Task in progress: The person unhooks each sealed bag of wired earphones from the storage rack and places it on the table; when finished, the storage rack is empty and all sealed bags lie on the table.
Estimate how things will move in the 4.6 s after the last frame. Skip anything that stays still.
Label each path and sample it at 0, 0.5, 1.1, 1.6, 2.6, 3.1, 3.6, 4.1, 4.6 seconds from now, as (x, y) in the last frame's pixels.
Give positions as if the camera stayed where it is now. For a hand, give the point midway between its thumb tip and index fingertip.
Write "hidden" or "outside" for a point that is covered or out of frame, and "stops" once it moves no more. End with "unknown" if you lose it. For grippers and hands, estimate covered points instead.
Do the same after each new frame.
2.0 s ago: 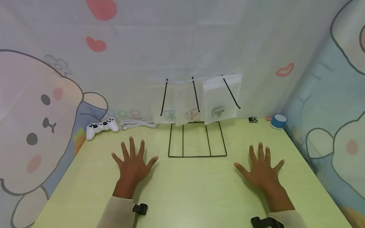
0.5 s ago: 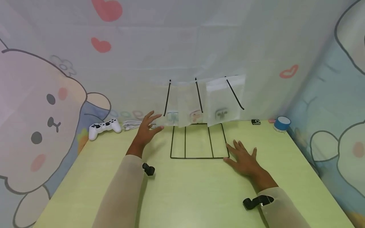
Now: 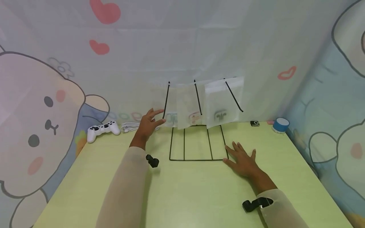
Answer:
sealed bag with blue earphones: (167, 106) (166, 107) (164, 107) (160, 110) (157, 116) (153, 121) (149, 123) (146, 122) (152, 124)
left hand: (165, 115) (168, 115) (165, 116) (159, 115) (155, 121) (149, 124) (145, 129) (140, 127) (146, 131)

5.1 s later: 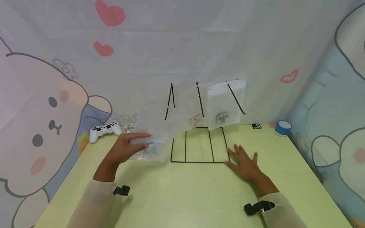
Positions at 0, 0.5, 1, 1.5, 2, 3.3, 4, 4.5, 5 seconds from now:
sealed bag with blue earphones: (156, 134) (157, 137) (159, 140) (160, 144) (158, 146) (151, 151) (152, 152) (152, 154) (149, 155)
left hand: (150, 140) (151, 143) (152, 147) (152, 151) (151, 155) (148, 152) (149, 153) (148, 154) (151, 145)

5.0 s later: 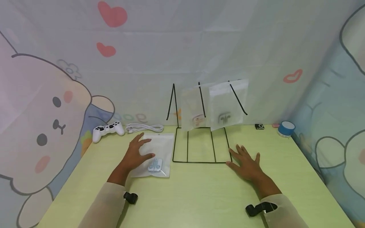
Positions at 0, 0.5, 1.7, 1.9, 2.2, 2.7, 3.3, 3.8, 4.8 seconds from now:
sealed bag with pink earphones: (196, 107) (196, 107) (196, 107) (196, 107) (196, 108) (195, 108) (190, 111) (189, 115) (190, 125)
left hand: (153, 145) (171, 133) (191, 120) (193, 120) (194, 120) (192, 119) (186, 119) (185, 122) (182, 129)

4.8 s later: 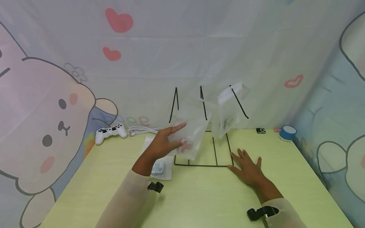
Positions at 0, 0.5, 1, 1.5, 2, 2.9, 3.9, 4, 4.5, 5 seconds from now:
sealed bag with pink earphones: (192, 128) (194, 134) (198, 138) (200, 141) (200, 143) (190, 149) (165, 148) (162, 147) (152, 148) (141, 148)
left hand: (184, 132) (184, 139) (187, 147) (189, 150) (190, 153) (183, 153) (160, 151) (158, 151) (147, 150) (139, 150)

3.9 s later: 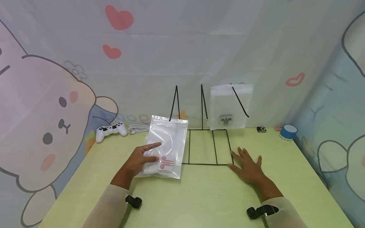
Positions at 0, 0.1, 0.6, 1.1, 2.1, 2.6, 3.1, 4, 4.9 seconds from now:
sealed bag with pink earphones: (165, 146) (163, 146) (152, 147) (142, 146) (126, 152) (125, 155) stops
left hand: (161, 149) (158, 149) (148, 149) (139, 148) (125, 151) (124, 153) (122, 154) (133, 149) (168, 147)

